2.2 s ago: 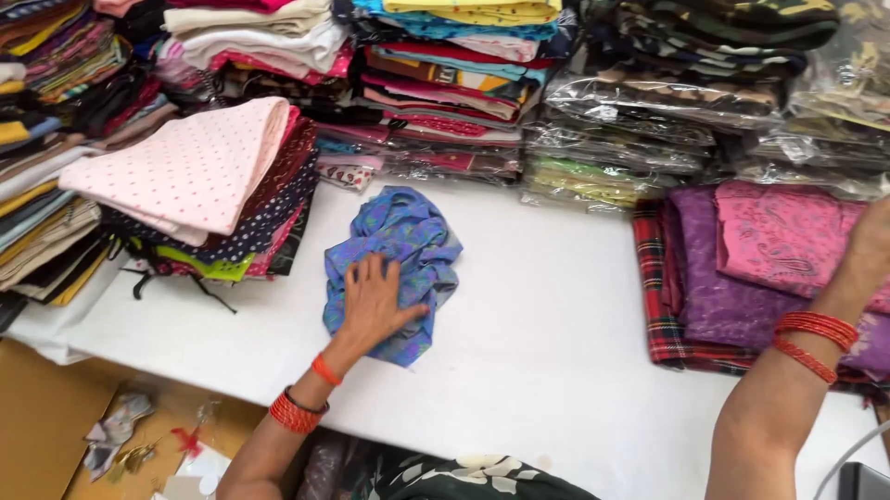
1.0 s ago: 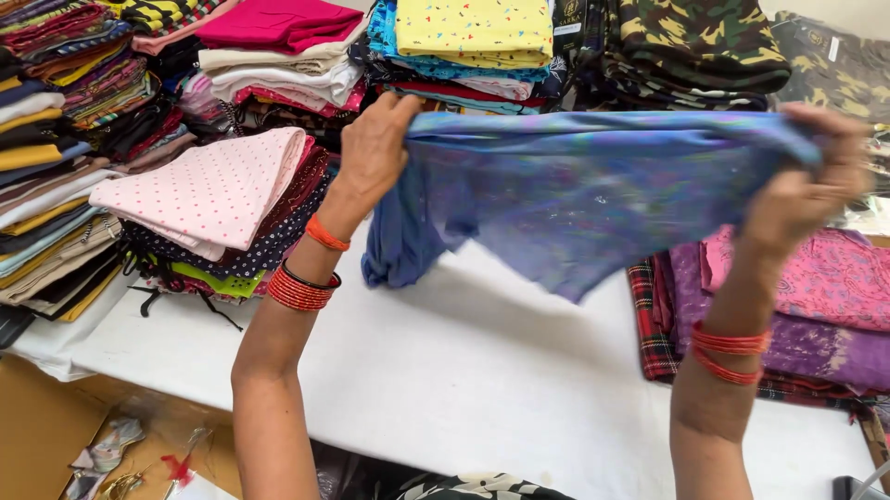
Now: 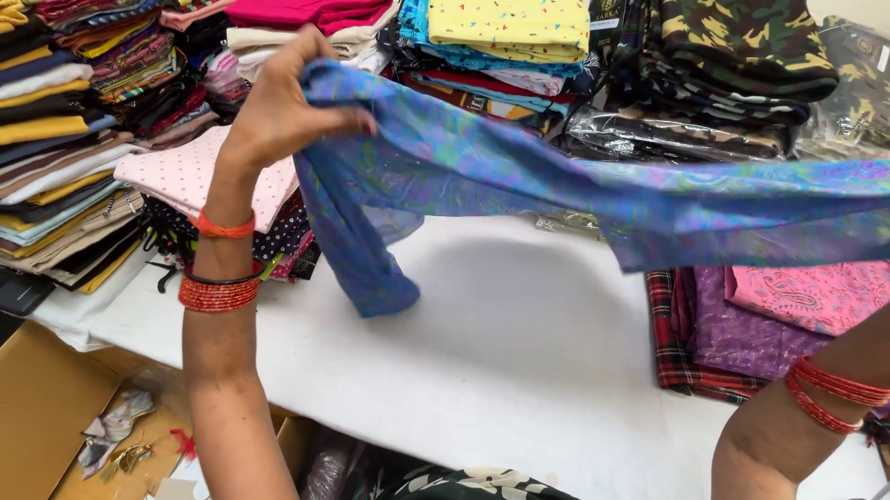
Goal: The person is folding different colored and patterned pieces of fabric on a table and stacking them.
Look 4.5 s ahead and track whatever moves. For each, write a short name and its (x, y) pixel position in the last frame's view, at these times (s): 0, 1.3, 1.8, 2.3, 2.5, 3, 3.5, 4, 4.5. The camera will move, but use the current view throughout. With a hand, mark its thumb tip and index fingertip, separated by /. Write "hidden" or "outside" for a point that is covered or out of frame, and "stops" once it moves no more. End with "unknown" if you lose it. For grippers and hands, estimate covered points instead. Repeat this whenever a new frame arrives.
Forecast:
blue patterned fabric: (542, 181) (475, 375) (527, 372) (536, 327) (556, 351) (545, 358) stops
left hand: (342, 78)/(328, 55) (184, 314)/(174, 309) (356, 127)/(345, 143) (438, 204)/(429, 189) (539, 279)/(562, 228) (543, 272)/(533, 281) (543, 267)/(532, 278) (534, 275)/(542, 265) (520, 268)/(549, 241)
right hand: (797, 318)/(787, 298) (634, 439)/(623, 404) (704, 214)/(719, 220) (674, 218)/(680, 224) (578, 272)/(577, 260) (589, 289)/(583, 266) (554, 317)/(563, 288) (591, 278)/(591, 271) (577, 297)/(561, 295)

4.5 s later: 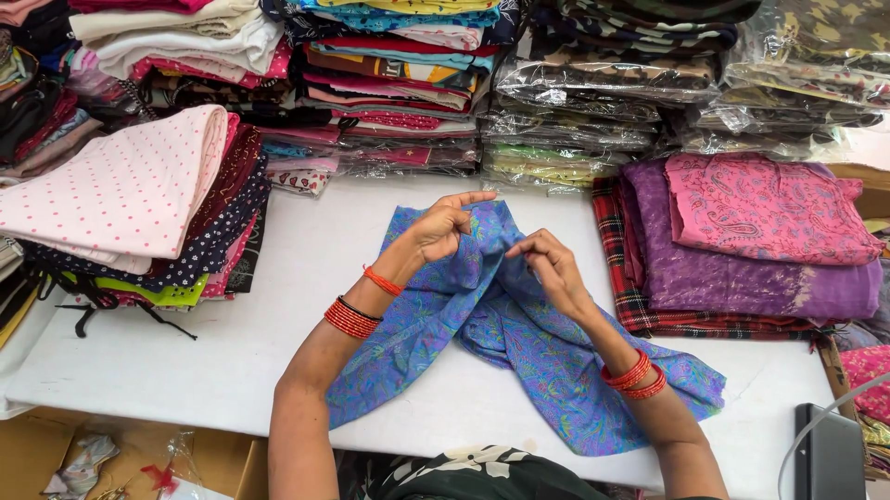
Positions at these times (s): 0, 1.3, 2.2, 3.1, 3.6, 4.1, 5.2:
blue patterned fabric: (510, 319) (519, 324) (525, 320) (520, 321) (521, 321) (520, 321) (558, 310)
left hand: (471, 229)/(495, 196) (517, 289)/(502, 274) (527, 248)/(534, 247) (523, 251)/(530, 248) (526, 257)/(533, 252) (527, 259)/(533, 251) (539, 282)/(536, 271)
right hand: (531, 250)/(515, 251) (535, 280)/(530, 263) (551, 256)/(545, 248) (542, 271)/(540, 259) (528, 282)/(535, 268) (532, 278)/(542, 261) (724, 179)/(713, 181)

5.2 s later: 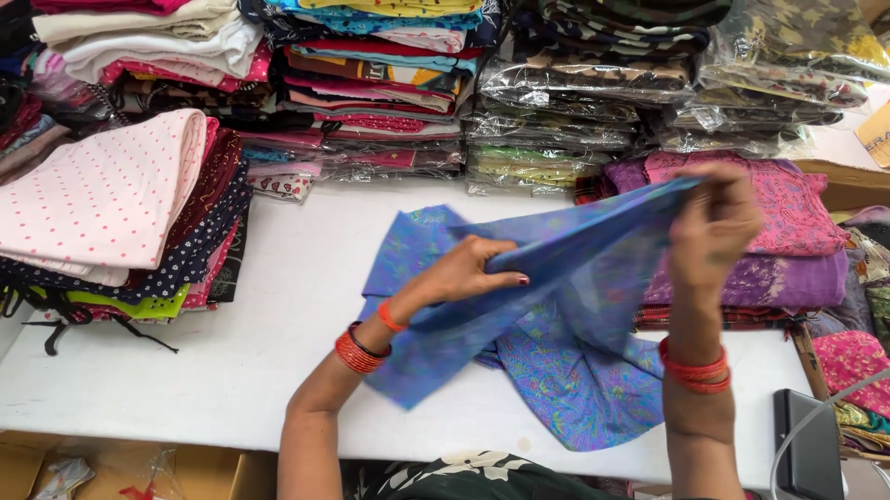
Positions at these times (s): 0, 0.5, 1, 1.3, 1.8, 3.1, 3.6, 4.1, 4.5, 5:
blue patterned fabric: (542, 306) (601, 270) (490, 165) (482, 177) (453, 194) (462, 109) (423, 121) (426, 83) (441, 243) (492, 320)
left hand: (523, 278)/(519, 268) (320, 367)/(337, 344) (189, 32)/outside (245, 142)/(232, 90) (209, 182)/(192, 144) outside/(17, 7) unknown

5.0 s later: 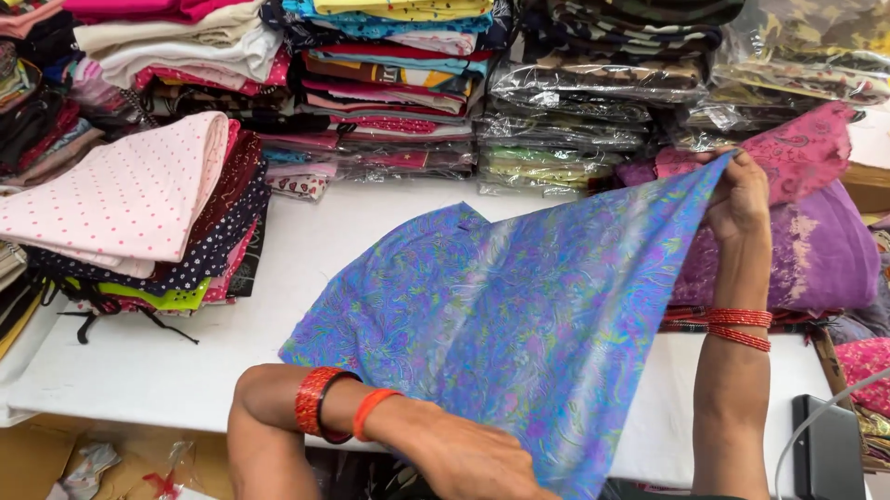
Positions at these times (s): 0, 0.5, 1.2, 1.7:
blue patterned fabric: (515, 319) (541, 341) (534, 336) (522, 340)
left hand: outside/(534, 495) outside (559, 360)/(551, 342) (557, 329)/(559, 302)
right hand: (723, 154)/(720, 150) (803, 218)/(807, 211) (654, 295)/(665, 254) (557, 320)/(556, 294)

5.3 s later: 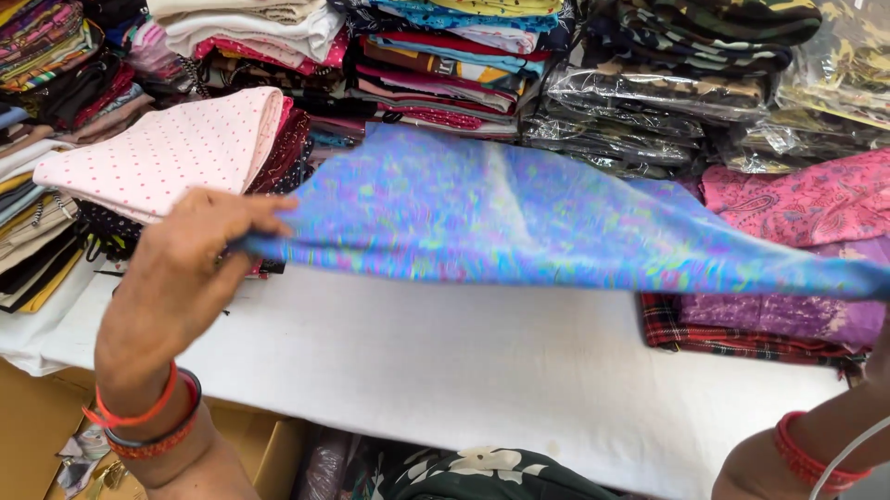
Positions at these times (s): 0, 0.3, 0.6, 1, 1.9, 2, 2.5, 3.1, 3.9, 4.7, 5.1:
blue patterned fabric: (501, 215) (519, 285) (510, 332) (511, 353) (494, 326) (493, 314) (476, 287) (480, 285) (480, 285) (484, 281) (488, 270)
left hand: (255, 243)/(272, 222) (270, 352)/(277, 338) (275, 422)/(309, 381) outside/(272, 494) (329, 322)/(337, 316) (342, 288)/(348, 283) (363, 226)/(362, 220) (421, 239)/(420, 200) (390, 235)/(370, 204) (373, 348)/(376, 341) (365, 289)/(366, 285)

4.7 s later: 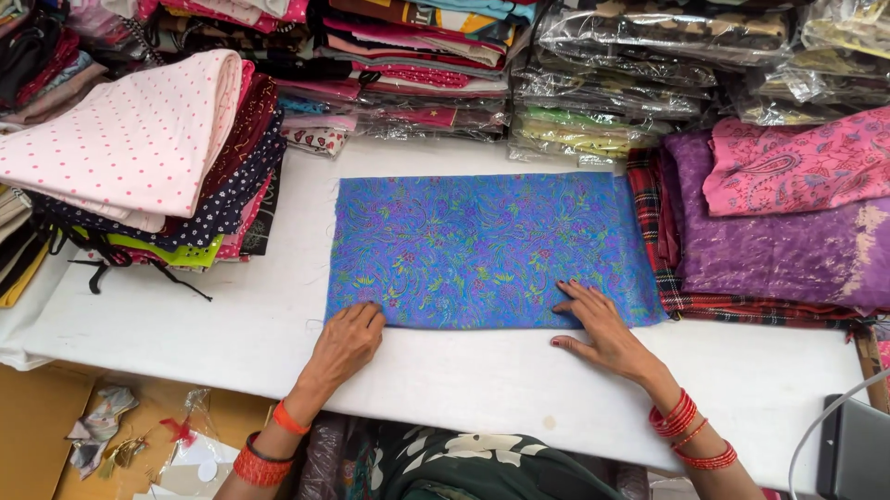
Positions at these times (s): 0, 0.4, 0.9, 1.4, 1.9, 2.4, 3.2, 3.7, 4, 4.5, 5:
blue patterned fabric: (487, 253) (491, 241) (493, 249) (490, 327) (483, 274) (484, 277) (489, 297) (489, 297) (489, 297) (481, 297) (479, 272)
left hand: (374, 328)/(377, 320) (361, 268)/(361, 264) (335, 272)/(347, 262) (278, 252)/(308, 231) (332, 207)/(336, 203) (327, 218)/(336, 212) (314, 347)/(330, 310) (468, 339)/(478, 292) (401, 323)/(389, 283) (354, 274)/(342, 266) (349, 247)/(342, 240)
right hand: (554, 350)/(554, 311) (583, 315)/(582, 283) (669, 296)/(642, 260) (745, 285)/(700, 245) (632, 214)/(611, 196) (636, 226)/(615, 207) (647, 331)/(620, 305) (532, 306)/(532, 260) (584, 277)/(600, 239) (593, 269)/(603, 244) (601, 245)/(603, 234)

